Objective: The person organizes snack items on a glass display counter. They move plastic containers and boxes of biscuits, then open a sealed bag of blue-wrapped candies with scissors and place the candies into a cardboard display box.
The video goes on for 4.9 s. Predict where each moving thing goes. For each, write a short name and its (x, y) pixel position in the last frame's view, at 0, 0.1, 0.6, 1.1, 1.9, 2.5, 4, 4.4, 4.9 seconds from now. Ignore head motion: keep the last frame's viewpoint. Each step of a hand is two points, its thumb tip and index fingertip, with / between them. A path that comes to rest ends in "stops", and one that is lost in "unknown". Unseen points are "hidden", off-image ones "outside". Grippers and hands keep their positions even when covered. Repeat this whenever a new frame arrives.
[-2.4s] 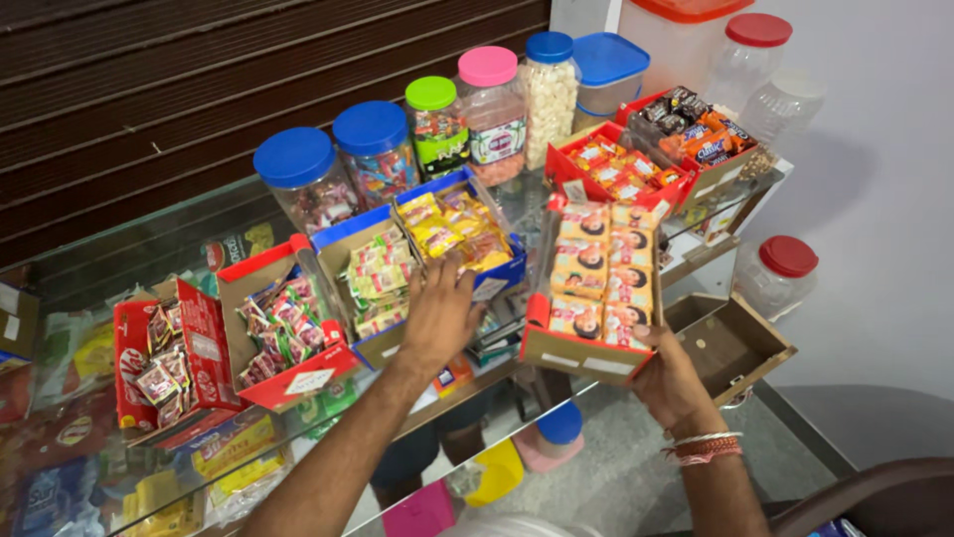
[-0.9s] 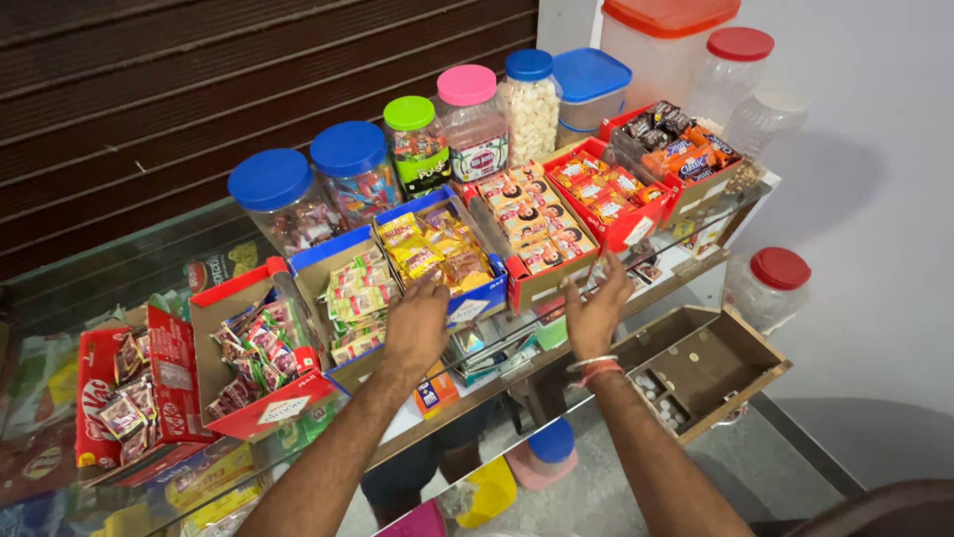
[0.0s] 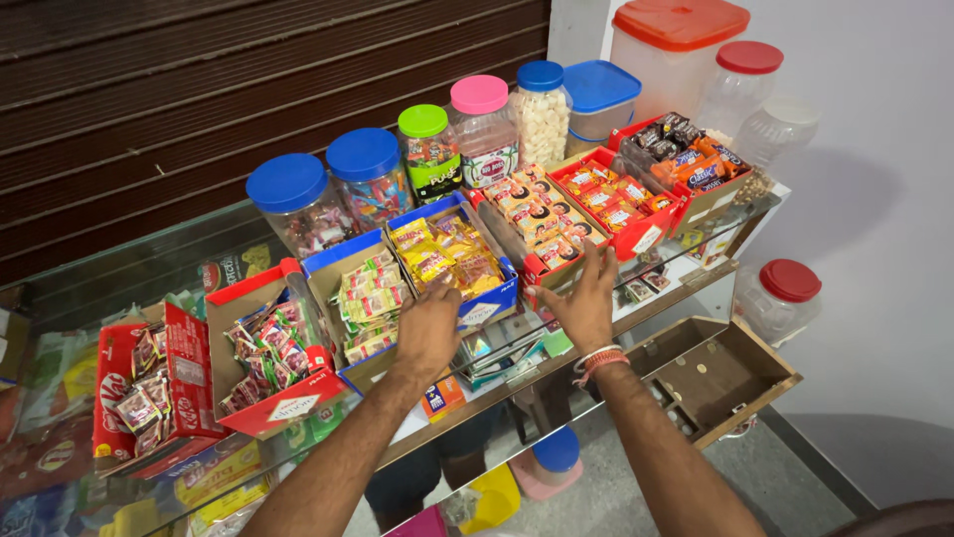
blue box of yellow-orange snack packets: (452, 261) (452, 262) (462, 269) (472, 272) (229, 416) outside outside stops
yellow snack packet: hidden hidden hidden hidden hidden hidden hidden (9, 437) outside
left hand: (456, 329)/(454, 305) (459, 326)/(453, 281) (459, 341)/(465, 308) (470, 376)/(482, 348) outside/(78, 442) outside (15, 515)/(20, 484) (28, 513)/(20, 478) (10, 512)/(3, 452)
right hand: (531, 292)/(594, 239) (535, 289)/(600, 247) (505, 282)/(499, 294) (524, 323)/(545, 308) (339, 371)/(322, 355) outside (56, 507)/(23, 454) (26, 434)/(40, 422) outside

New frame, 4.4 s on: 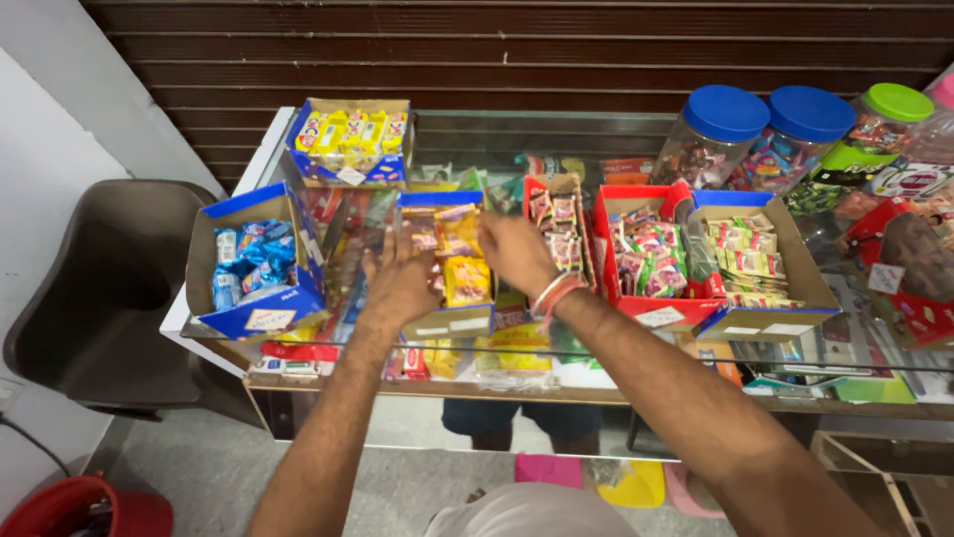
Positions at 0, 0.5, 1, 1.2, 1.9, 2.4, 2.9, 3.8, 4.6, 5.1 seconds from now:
blue box of yellow-orange snack packets: (446, 264) (446, 264) (446, 264) (446, 264) (446, 264) (446, 264) (446, 264) (446, 264) (467, 253) (461, 256)
red KitKat box of sachets: (560, 231) (560, 231) (560, 231) (560, 231) (560, 231) (560, 231) (560, 231) (560, 231) (548, 247) (533, 251)
left hand: (437, 290)/(433, 261) (436, 283)/(442, 237) (444, 257)/(452, 229) (442, 269)/(436, 232) (454, 252)/(467, 224) (455, 227)/(446, 189) (440, 277)/(438, 256) (412, 256)/(393, 218) (426, 256)/(427, 215) (413, 263)/(417, 213)
right hand: (477, 232)/(479, 227) (483, 208)/(482, 197) (481, 213)/(471, 200) (470, 218)/(453, 196) (468, 299)/(462, 275) (477, 320)/(473, 293) (471, 317)/(470, 292) (472, 314)/(489, 297) (563, 309)/(560, 289) (556, 315)/(548, 296)

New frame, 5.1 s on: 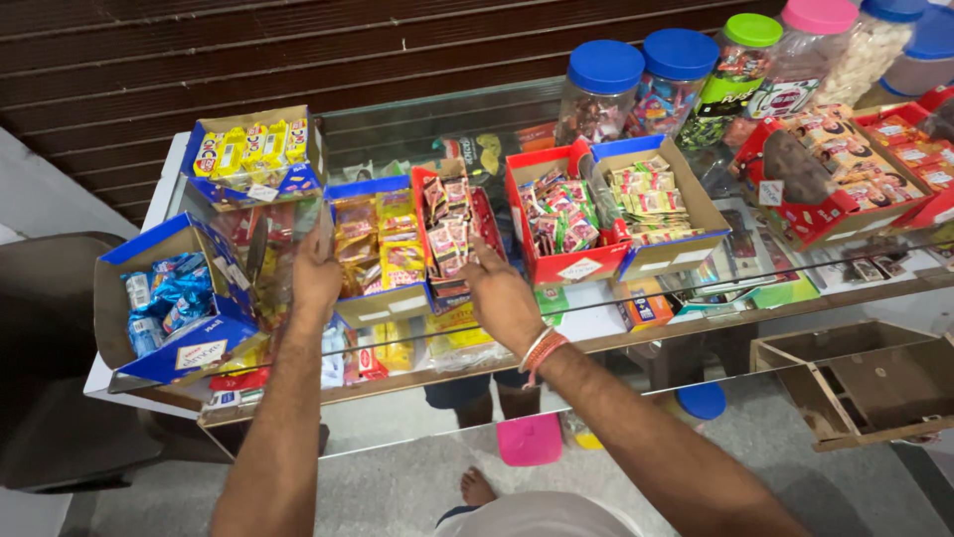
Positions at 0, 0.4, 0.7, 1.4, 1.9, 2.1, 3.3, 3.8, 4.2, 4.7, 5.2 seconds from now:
blue box of pale green sachets: (656, 206) (656, 206) (656, 206) (656, 206) (654, 210) (637, 205) (631, 198) stops
left hand: (336, 266)/(329, 215) (332, 264)/(329, 221) (330, 268)/(326, 227) (331, 266)/(328, 228) (337, 262)/(330, 225) (339, 261)/(332, 226) (348, 258)/(345, 232) stops
right hand: (476, 287)/(466, 271) (500, 270)/(516, 235) (537, 263)/(546, 235) (540, 262)/(542, 246) (696, 225)/(722, 208) (686, 230)/(685, 215) (629, 224)/(611, 174) (620, 189)/(613, 169) (543, 212)/(532, 182) (521, 236)/(520, 207) (536, 242)/(537, 198)

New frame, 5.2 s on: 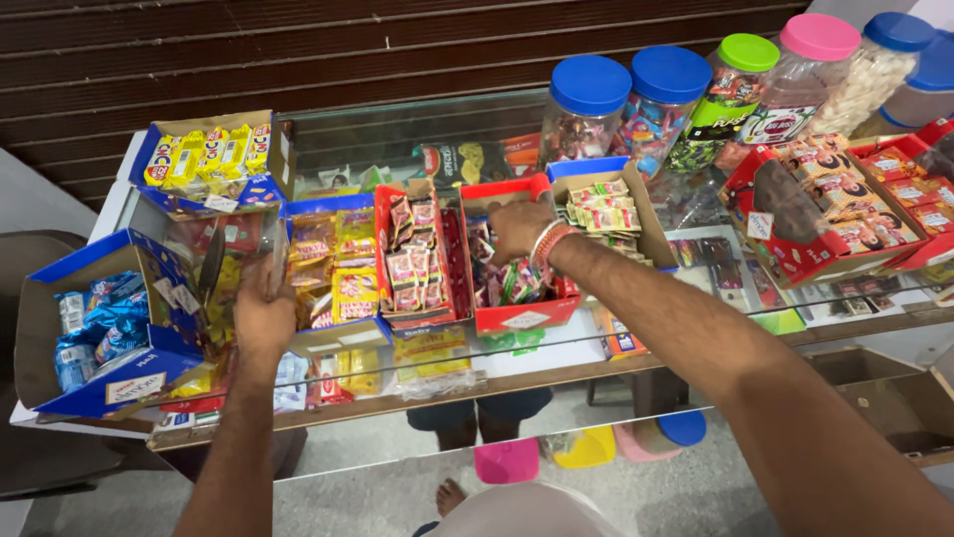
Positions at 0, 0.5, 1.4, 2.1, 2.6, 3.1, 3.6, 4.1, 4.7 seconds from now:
left hand: (284, 284)/(280, 252) (283, 282)/(279, 250) (282, 283)/(278, 251) (287, 279)/(280, 255) (294, 271)/(270, 251) (290, 475)/(261, 455) outside (153, 526)/(137, 497) (10, 382)/(16, 364)
right hand: (496, 267)/(500, 219) (506, 239)/(483, 211) (503, 204)/(494, 204) (513, 250)/(502, 235) (542, 356)/(539, 337) (439, 443)/(438, 422) outside (153, 519)/(166, 479) (139, 392)/(191, 366)

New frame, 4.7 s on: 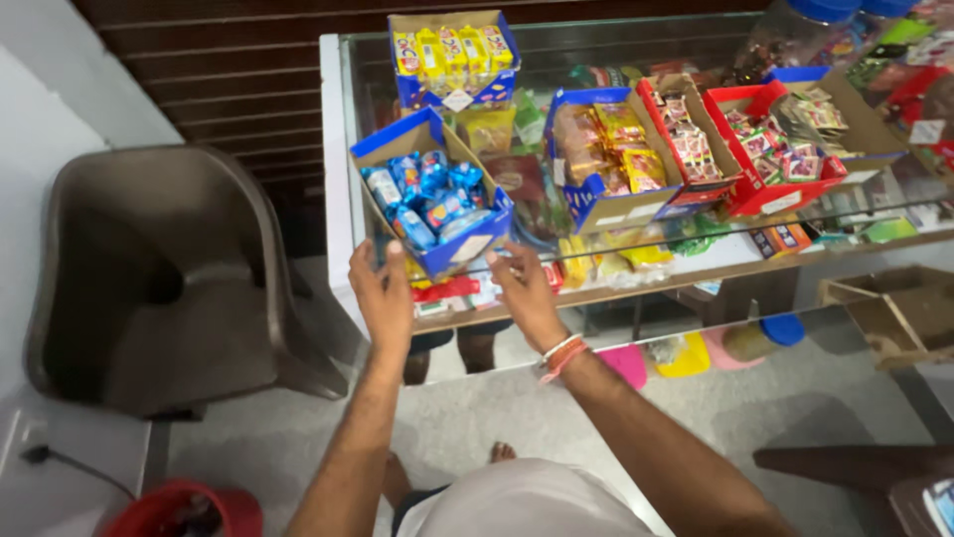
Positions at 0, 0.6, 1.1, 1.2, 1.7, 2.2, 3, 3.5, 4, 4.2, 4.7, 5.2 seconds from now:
blue box of blue biscuit packets: (431, 194) (447, 195) (435, 206) (433, 208) (387, 235) (421, 224) (417, 186) (435, 171) (437, 185) (435, 189) (428, 190) (423, 181)
left hand: (395, 253)/(371, 243) (428, 228)/(415, 214) (411, 246)/(397, 220) (405, 251)/(389, 222) (358, 268)/(349, 245) (390, 250)/(388, 232) (397, 161)/(391, 126) (425, 165)/(426, 134) (423, 177)/(424, 144) (419, 173)/(424, 143) (420, 200)/(437, 141) (422, 204)/(451, 163)
right hand: (492, 264)/(503, 249) (474, 237)/(495, 238) (454, 260)/(492, 254) (449, 266)/(493, 266) (395, 291)/(440, 267) (454, 282)/(473, 271) (426, 182)/(443, 155) (439, 177)/(460, 145) (437, 185)/(458, 149) (441, 185)/(459, 151) (448, 176)/(466, 141) (467, 175)/(487, 143)

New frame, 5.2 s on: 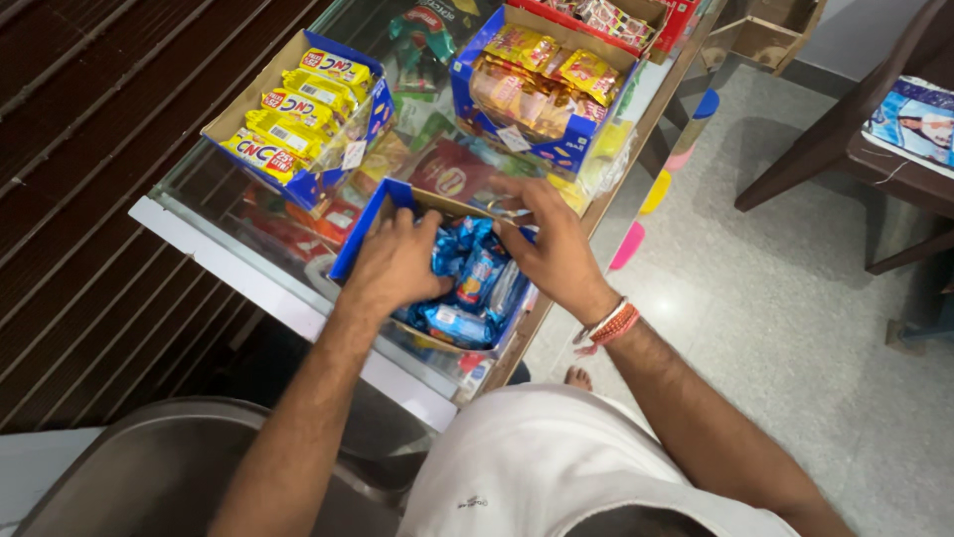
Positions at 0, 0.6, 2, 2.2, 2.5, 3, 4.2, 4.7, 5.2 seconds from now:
bunch of blue biscuit packets: (444, 246) (413, 232) (520, 194) (521, 193) (525, 193) (532, 192) (495, 200) (532, 184) (524, 189)
left hand: (446, 286)/(434, 222) (430, 249)/(420, 197) (453, 292)/(456, 221) (451, 291)/(456, 227) (444, 294)/(463, 228) (436, 283)/(460, 253) (467, 229)/(435, 153) (464, 286)/(459, 251) (441, 286)/(461, 243)
right hand: (499, 229)/(495, 180) (490, 247)/(485, 196) (512, 187)/(516, 168) (518, 185)/(521, 168) (529, 180)/(524, 157) (539, 171)/(530, 151) (536, 168)/(484, 164) (600, 149)/(534, 137) (590, 157)/(526, 148)

